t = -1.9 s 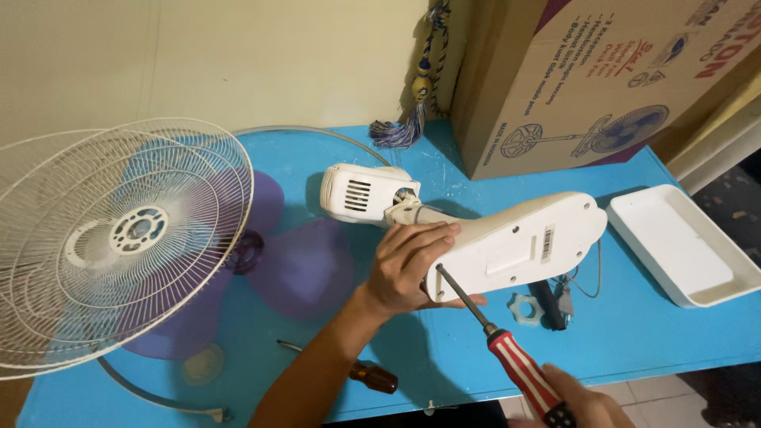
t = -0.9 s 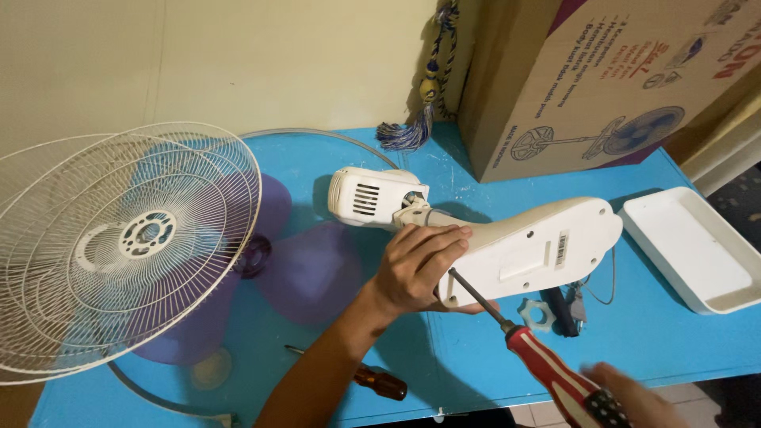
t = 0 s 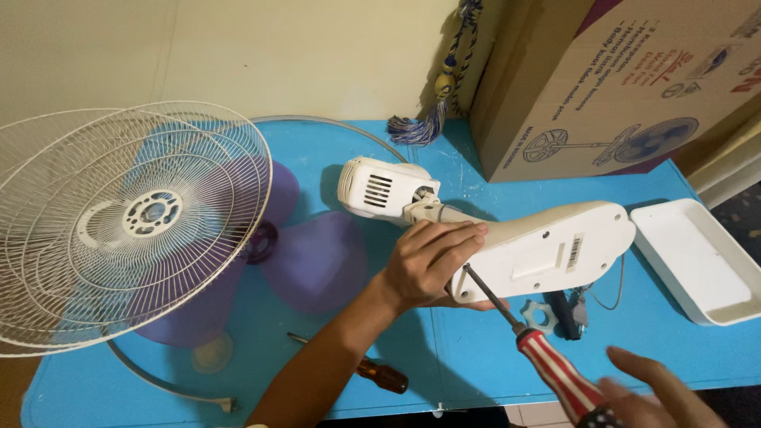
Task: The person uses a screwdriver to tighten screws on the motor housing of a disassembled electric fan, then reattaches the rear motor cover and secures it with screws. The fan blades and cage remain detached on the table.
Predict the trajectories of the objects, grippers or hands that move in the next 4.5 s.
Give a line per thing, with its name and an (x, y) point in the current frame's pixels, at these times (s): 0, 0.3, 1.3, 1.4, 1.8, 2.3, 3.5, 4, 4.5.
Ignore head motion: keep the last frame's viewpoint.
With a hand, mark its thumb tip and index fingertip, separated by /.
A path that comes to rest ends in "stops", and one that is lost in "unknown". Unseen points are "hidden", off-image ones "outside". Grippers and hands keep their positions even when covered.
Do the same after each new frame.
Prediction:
screwdriver with stars-and-stripes handle: (531, 345) (533, 348) (528, 348) (534, 347) (536, 346) (537, 345) (546, 340) stops
right hand: (585, 396)/(596, 377) (574, 404)/(577, 385) (582, 402)/(588, 370) (594, 396)/(600, 362) (612, 388)/(621, 381) (593, 393)/(608, 358) (605, 405)/(610, 386) (604, 390)/(609, 367) (605, 401)/(627, 377)

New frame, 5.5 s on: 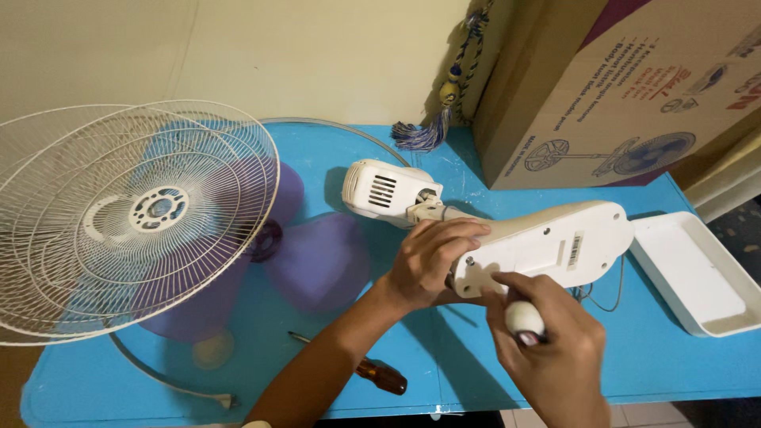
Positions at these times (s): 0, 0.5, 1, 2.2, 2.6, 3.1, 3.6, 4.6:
screwdriver with stars-and-stripes handle: (527, 327) (494, 307) (496, 310) (555, 378) (580, 399) (548, 351) (535, 352) (528, 362)
small metal screw: (467, 290) (467, 290) (467, 290) (467, 290) (467, 290) (467, 290) (469, 283) (483, 294)
left hand: (498, 294)/(473, 244) (498, 286)/(474, 244) (496, 291)/(476, 245) (505, 295)/(478, 235) (507, 297)/(479, 236) (508, 298)/(483, 237) (509, 299)/(483, 239) (516, 301)/(498, 240)
right hand: (485, 294)/(501, 274) (473, 279)/(481, 262) (474, 292)/(487, 273) (526, 385)/(534, 356) outside outside/(666, 415) (593, 406)/(620, 391) (558, 412)/(590, 389)

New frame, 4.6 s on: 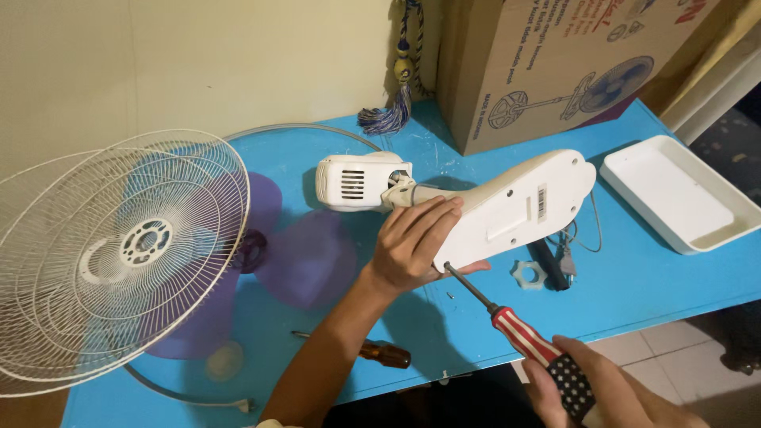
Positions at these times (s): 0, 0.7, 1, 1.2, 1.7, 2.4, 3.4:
right hand: (543, 365)/(571, 337) (532, 373)/(553, 330) (516, 380)/(554, 331) (529, 377)/(538, 344) (529, 375)/(534, 341) (549, 369)/(570, 335) (544, 369)/(549, 341)

